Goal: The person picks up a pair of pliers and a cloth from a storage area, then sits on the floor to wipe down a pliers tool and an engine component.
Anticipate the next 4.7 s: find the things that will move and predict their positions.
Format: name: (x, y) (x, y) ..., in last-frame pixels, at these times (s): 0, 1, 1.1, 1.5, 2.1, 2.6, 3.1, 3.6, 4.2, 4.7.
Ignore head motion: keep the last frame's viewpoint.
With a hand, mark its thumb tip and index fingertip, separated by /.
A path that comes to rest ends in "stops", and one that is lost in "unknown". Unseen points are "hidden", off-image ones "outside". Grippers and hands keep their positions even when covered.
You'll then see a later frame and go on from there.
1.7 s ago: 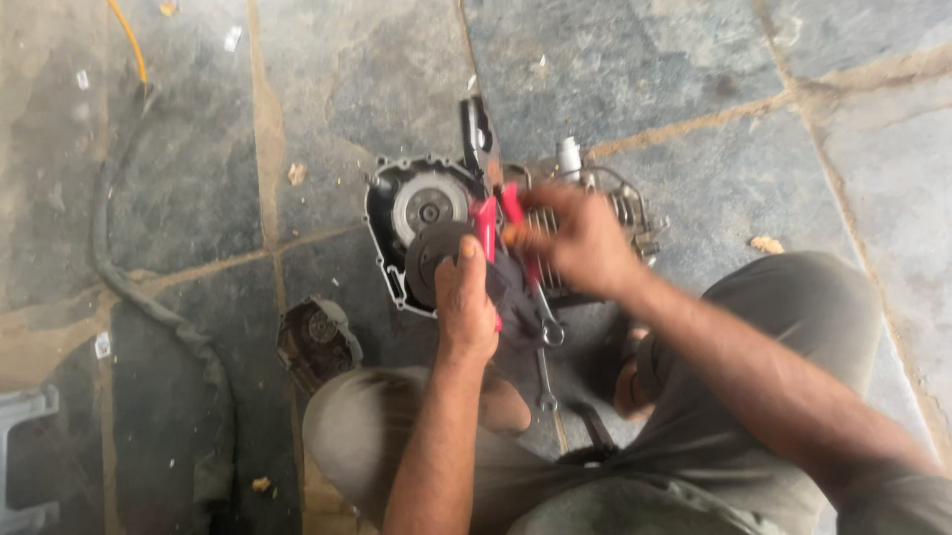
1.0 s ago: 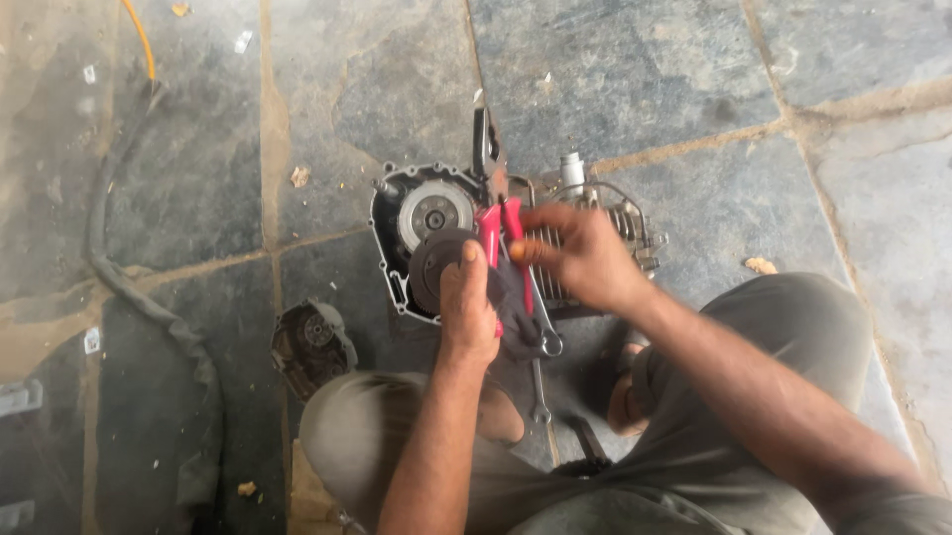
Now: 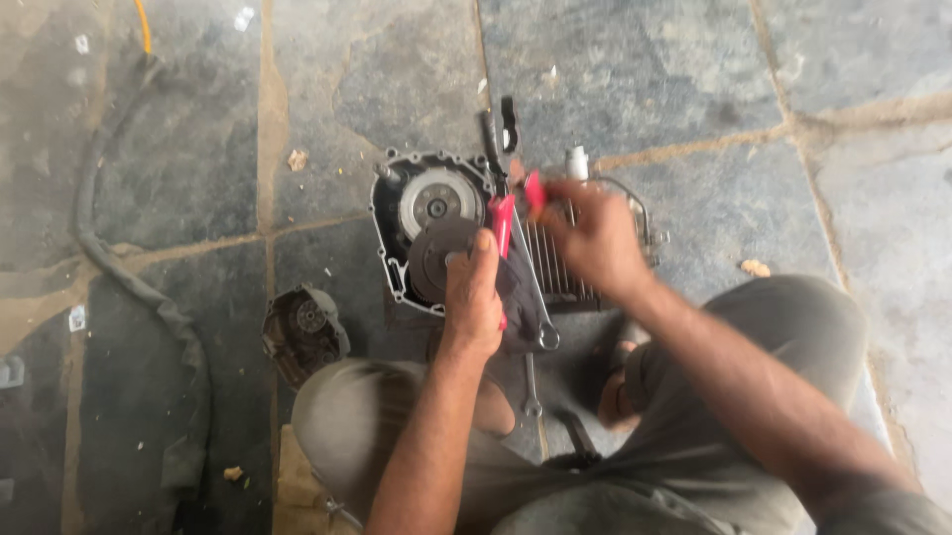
red-handled pliers: (512, 187) (527, 188) (534, 195) (539, 199) (529, 188) (529, 190) (530, 184) (516, 180) (518, 180) (508, 181)
dark grey cloth: (516, 302) (526, 295) (529, 305) (527, 291) (526, 296) (528, 294) (531, 287) (522, 286) (524, 289) (515, 282)
left hand: (480, 233)/(494, 273) (516, 241)/(526, 281) (530, 248)/(532, 283) (543, 248)/(535, 257) (519, 242)/(525, 285) (513, 239)/(519, 279) (514, 234)/(526, 272) (499, 231)/(509, 272) (505, 236)/(509, 282) (490, 231)/(511, 268)
right hand: (530, 208)/(540, 182) (532, 216)/(534, 195) (527, 210)/(519, 199) (524, 238)/(504, 238) (530, 211)/(531, 202) (533, 214)/(529, 202) (535, 220)/(532, 203) (528, 225)/(531, 202) (532, 222)/(530, 202) (525, 230)/(520, 209)

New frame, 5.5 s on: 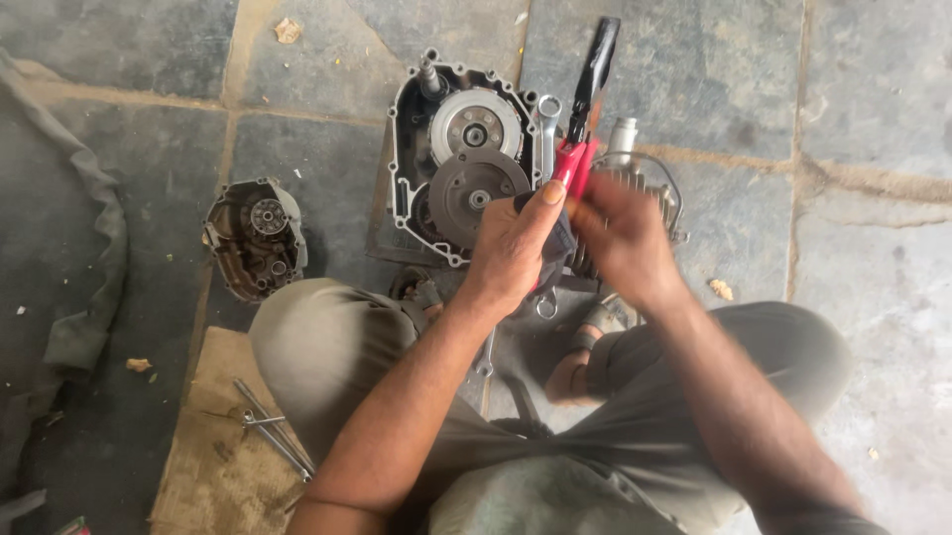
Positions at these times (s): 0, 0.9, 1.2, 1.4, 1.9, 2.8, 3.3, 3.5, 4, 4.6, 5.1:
red-handled pliers: (580, 137) (590, 127) (579, 121) (588, 115) (576, 118) (573, 141) (584, 122) (581, 117) (570, 127) (497, 60) (297, 25)
dark grey cloth: (555, 247) (553, 250) (552, 249) (558, 250) (544, 257) (553, 251) (559, 249) (559, 255) (548, 265) (513, 257) (434, 287)
left hand: (554, 183)/(565, 227) (546, 186)/(554, 236) (539, 178)/(560, 224) (550, 160)/(551, 215) (529, 176)/(533, 214) (545, 173)/(555, 220) (551, 164)/(559, 204) (540, 173)/(549, 211) (537, 177)/(539, 220) (441, 151)/(474, 161) (256, 166)/(354, 196)
right hand: (574, 193)/(568, 174) (598, 178)/(613, 148) (599, 180)/(617, 138) (610, 164)/(639, 122) (599, 173)/(620, 136) (577, 207)/(587, 173) (579, 192)/(597, 151) (582, 201)/(597, 162) (603, 195)/(600, 146) (581, 260)/(549, 215) (497, 351)/(473, 330)

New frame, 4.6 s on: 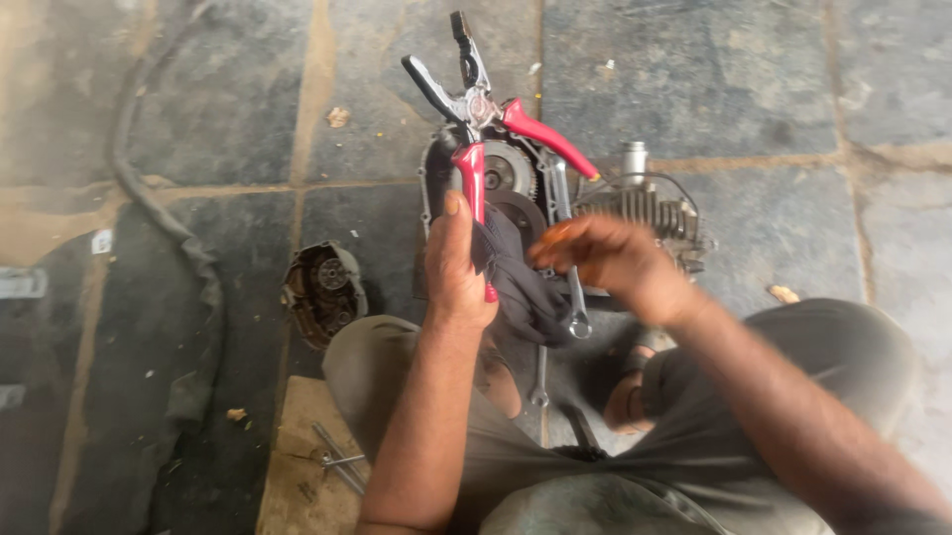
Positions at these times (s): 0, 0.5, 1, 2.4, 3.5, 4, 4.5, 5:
red-handled pliers: (480, 125) (323, 134) (239, 187) (539, 171) (550, 154) (490, 135) (614, 205) (405, 124)
dark grey cloth: (521, 282) (455, 317) (431, 347) (562, 244) (562, 270) (572, 241) (611, 307) (493, 310)
left hand: (445, 203)/(477, 207) (304, 238)/(377, 249) (239, 277)/(307, 231) (519, 238)/(570, 217) (521, 219)/(552, 218) (467, 213)/(500, 229) (602, 264)/(590, 311) (439, 209)/(459, 205)
right hand: (582, 278)/(548, 242) (524, 370)/(502, 353) (520, 393)/(533, 389) (570, 294)/(590, 204) (574, 273)/(585, 258) (601, 252)/(618, 154) (595, 211)/(634, 147) (524, 317)/(498, 289)

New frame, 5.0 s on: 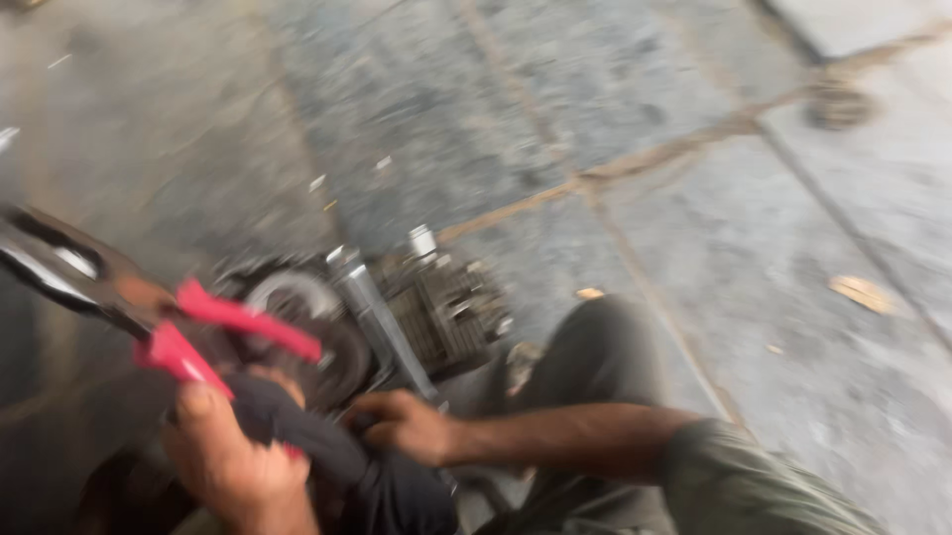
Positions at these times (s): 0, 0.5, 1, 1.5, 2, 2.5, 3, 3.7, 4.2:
red-handled pliers: (156, 309) (135, 319) (355, 294) (200, 314) (333, 297) (392, 297) (395, 230) (392, 274) (382, 256)
dark grey cloth: (335, 453) (342, 360) (397, 369) (349, 479) (365, 435) (399, 398) (394, 390) (373, 410) (386, 389)
left hand: (230, 380)/(256, 364) (161, 404)/(202, 397) (356, 363)/(396, 354) (197, 409)/(261, 408) (299, 388)/(347, 378) (376, 357)/(385, 396) (388, 336)/(385, 350) (364, 345)/(375, 369) (337, 337)/(373, 368)
right hand: (373, 441)/(337, 426) (413, 351)/(418, 274) (383, 333)/(378, 283) (359, 457)/(335, 440) (386, 350)/(370, 333) (394, 314)/(384, 297) (420, 267)/(417, 258) (398, 300)/(394, 277) (407, 272)/(405, 258)

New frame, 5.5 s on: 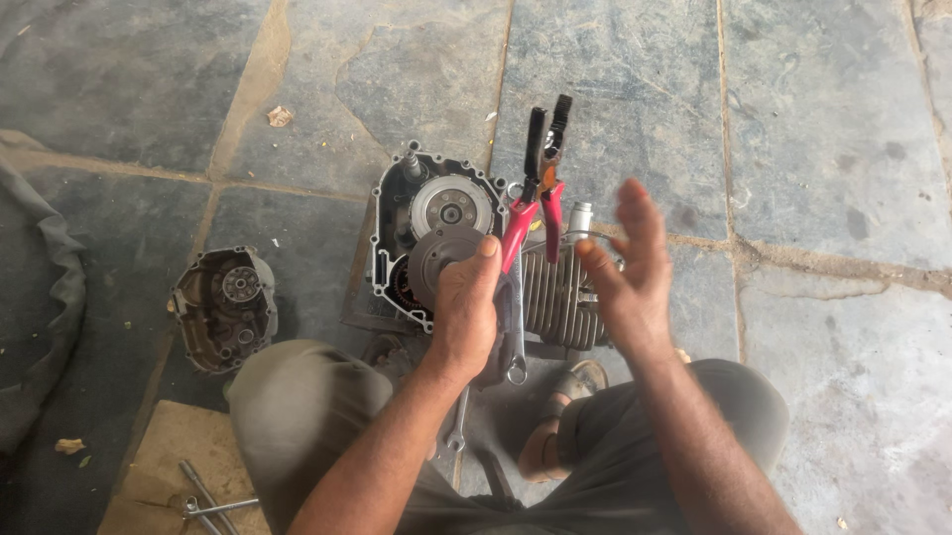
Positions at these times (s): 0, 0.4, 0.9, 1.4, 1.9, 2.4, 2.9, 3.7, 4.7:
left hand: (486, 243)/(509, 283) (491, 243)/(513, 285) (492, 245)/(513, 286) (486, 244)/(505, 289) (498, 247)/(506, 297) (493, 246)/(512, 288) (492, 244)/(516, 264) (489, 251)/(516, 275) (499, 245)/(503, 283)
right hand: (573, 247)/(625, 187) (548, 278)/(566, 236) (543, 289)/(549, 255) (562, 277)/(552, 288) (574, 251)/(598, 211) (551, 259)/(577, 239) (564, 261)/(562, 247) (557, 268)/(555, 255) (594, 236)/(605, 222)

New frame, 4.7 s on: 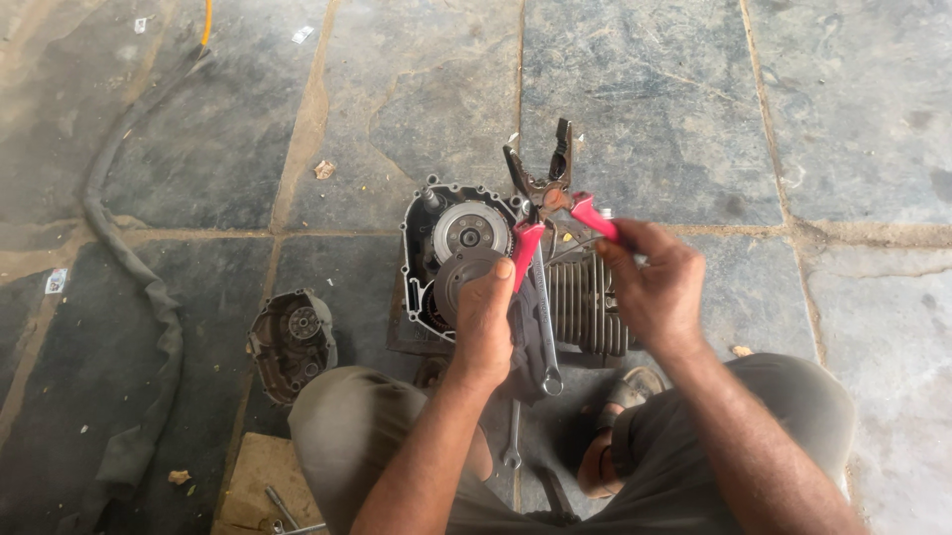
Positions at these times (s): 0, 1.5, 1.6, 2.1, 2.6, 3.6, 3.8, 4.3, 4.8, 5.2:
red-handled pliers: (550, 208) (556, 221) (559, 223) (556, 208) (589, 256) (582, 229) (578, 224) (588, 234) (581, 239) (582, 239)
dark grey cloth: (527, 339) (534, 333) (536, 334) (527, 333) (530, 360) (523, 291) (516, 286) (547, 332) (536, 300) (539, 300)
left hand: (503, 262)/(513, 297) (505, 266)/(517, 304) (509, 267)/(514, 309) (526, 266)/(508, 279) (546, 285)/(534, 308) (537, 274)/(529, 307) (532, 275)/(532, 289) (549, 279)/(544, 300) (563, 286)/(541, 294) (569, 289)/(551, 291)
right hand: (596, 242)/(606, 227) (581, 252)/(586, 231) (558, 281)/(565, 267) (586, 253)/(598, 244) (561, 284)/(561, 261) (573, 240)/(572, 225) (550, 274)/(545, 257) (549, 279)/(535, 270) (539, 303)/(530, 300) (535, 311)/(528, 306)

